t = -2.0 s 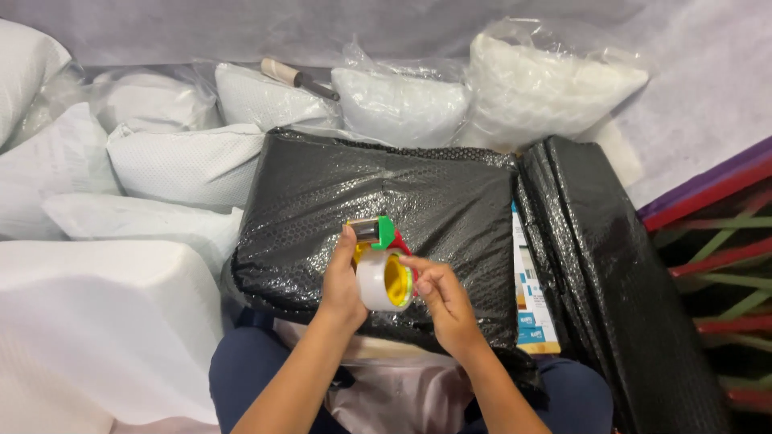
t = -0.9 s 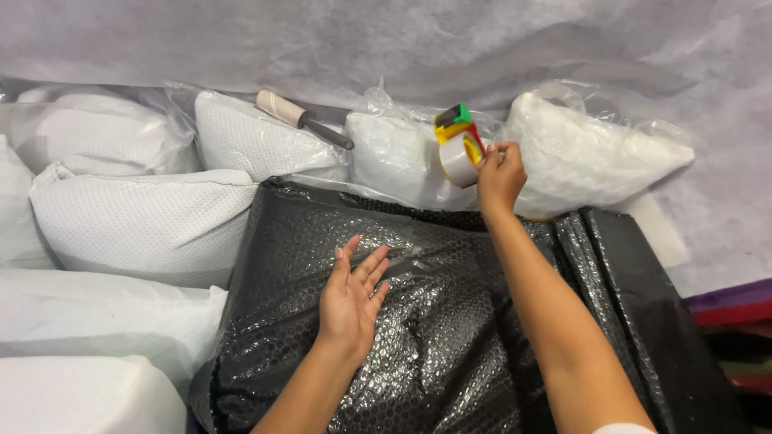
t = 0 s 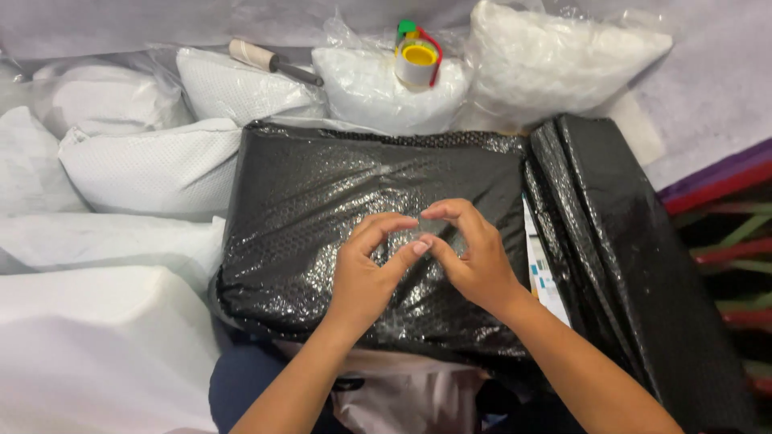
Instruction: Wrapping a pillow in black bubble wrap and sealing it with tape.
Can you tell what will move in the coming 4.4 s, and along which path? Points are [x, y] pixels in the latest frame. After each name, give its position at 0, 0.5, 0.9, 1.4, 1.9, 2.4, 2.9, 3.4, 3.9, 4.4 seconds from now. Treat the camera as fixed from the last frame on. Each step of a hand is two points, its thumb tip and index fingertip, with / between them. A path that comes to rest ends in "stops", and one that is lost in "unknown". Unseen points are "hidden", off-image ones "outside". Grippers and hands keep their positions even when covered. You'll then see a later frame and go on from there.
strip of clear tape: [419, 231] [492, 355] [457, 408] [446, 373] hidden hidden hidden hidden hidden hidden
left hand: [428, 248]/[416, 224] [485, 351]/[485, 347] [481, 400]/[472, 341] [443, 365]/[440, 346] [501, 373]/[511, 352] [541, 395]/[521, 354] [517, 347]/[499, 344] [516, 349]/[494, 331] [540, 326]/[517, 301] [519, 314]/[507, 301]
right hand: [422, 237]/[429, 215] [492, 392]/[490, 308] [501, 386]/[461, 378] [464, 378]/[467, 373] [550, 414]/[581, 416] [530, 352]/[561, 341] [528, 342]/[547, 332] [516, 321]/[539, 316] [509, 311]/[532, 310] [520, 317]/[537, 313]

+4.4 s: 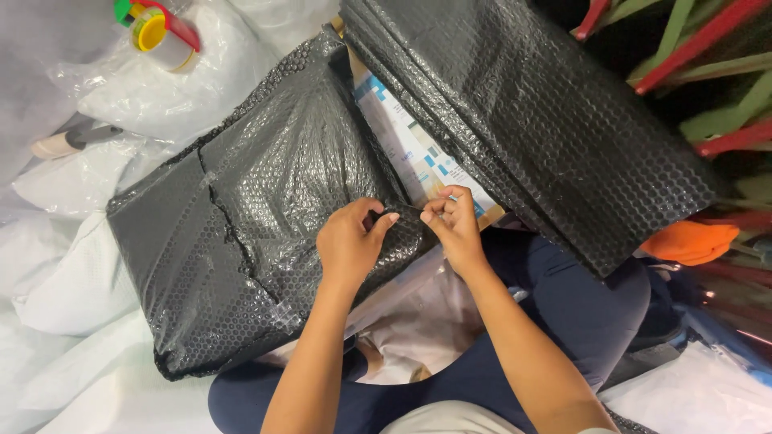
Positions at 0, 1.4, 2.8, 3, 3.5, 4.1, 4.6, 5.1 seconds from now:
strip of clear tape: hidden hidden [403, 209] [403, 199] [391, 201] [390, 200] [389, 201] [397, 196]
left hand: [394, 219]/[379, 214] [386, 230]/[388, 210] [392, 247]/[385, 204] [391, 247]/[383, 205] [391, 250]/[382, 208] [392, 248]/[383, 208] [392, 246]/[374, 206] [395, 199]/[365, 168]
right hand: [423, 211]/[442, 194] [397, 208]/[429, 184] [406, 199]/[424, 179] [415, 198]/[420, 195] [394, 206]/[399, 199] [395, 205]/[400, 201] [395, 204]/[402, 201] [403, 203]/[401, 200]

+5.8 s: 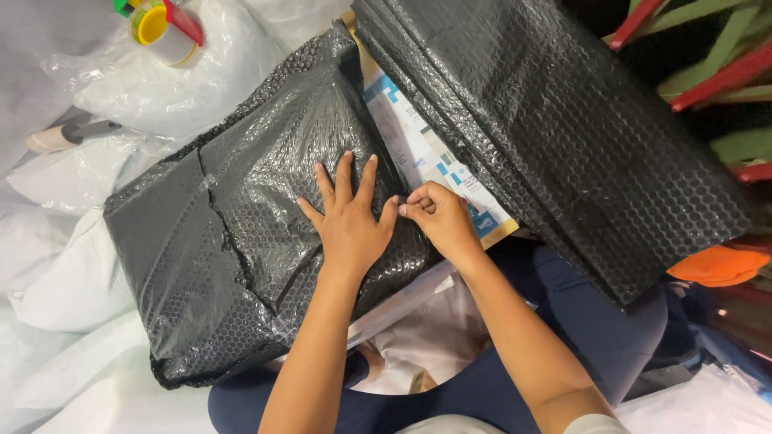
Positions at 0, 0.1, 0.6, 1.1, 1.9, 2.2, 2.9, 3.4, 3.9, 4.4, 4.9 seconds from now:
pillow wrapped in black bubble wrap: [263, 215] [263, 215] [263, 215] [263, 215] [263, 215] [263, 215] [263, 215] [267, 233] [268, 226] [274, 216] [306, 199]
left hand: [393, 201]/[373, 161] [393, 203]/[371, 162] [390, 203]/[369, 162] [389, 202]/[369, 162] [388, 203]/[367, 165] [369, 189]/[342, 148] [352, 299]/[347, 290] [236, 325]/[231, 314] [171, 378]/[169, 362] [173, 346]/[159, 335] [191, 302]/[195, 304]
right hand: [405, 213]/[410, 207] [404, 214]/[410, 207] [403, 199]/[415, 190] [407, 206]/[416, 198] [409, 211]/[414, 191] [397, 226]/[396, 196] [371, 284]/[367, 263] [356, 287]/[355, 272] [355, 273]/[360, 262] [378, 213]/[387, 198] [408, 174]/[432, 150]

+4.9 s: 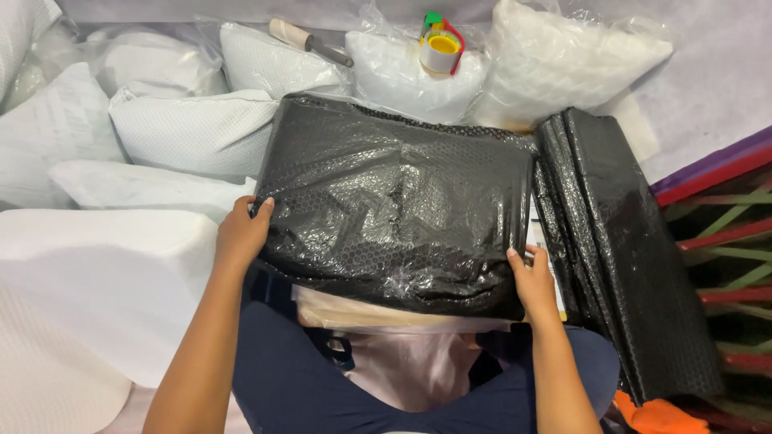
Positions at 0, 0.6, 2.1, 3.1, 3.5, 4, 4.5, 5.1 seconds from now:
pillow wrapped in black bubble wrap: [396, 205] [400, 219] [403, 222] [391, 266] [394, 263] [392, 296] [389, 244] [394, 268]
left hand: [270, 201]/[252, 204] [233, 218]/[213, 204] [282, 136]/[280, 142] [274, 308]/[246, 297] [275, 295]/[230, 282] [270, 290]/[243, 272] [287, 199]/[259, 193] [285, 211]/[251, 194]
right hand: [509, 251]/[525, 249] [508, 230]/[525, 224] [506, 254]/[499, 269] [484, 156]/[499, 140] [505, 173]/[526, 183] [527, 261]/[541, 263] [517, 236]/[532, 235] [542, 285]/[555, 277]

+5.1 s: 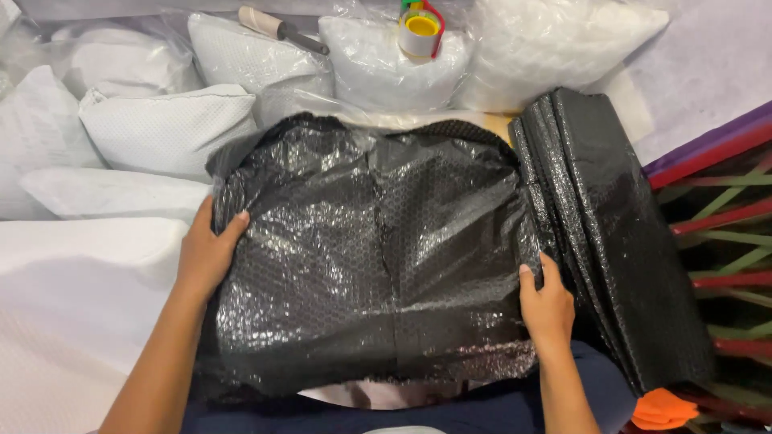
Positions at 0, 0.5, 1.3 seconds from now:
pillow wrapped in black bubble wrap: [376, 259] [371, 241] [374, 179]
left hand: [252, 211]/[217, 194] [260, 206]/[233, 193] [262, 150]/[230, 128]
right hand: [524, 266]/[538, 258] [501, 241]/[516, 230] [504, 192]/[523, 176]

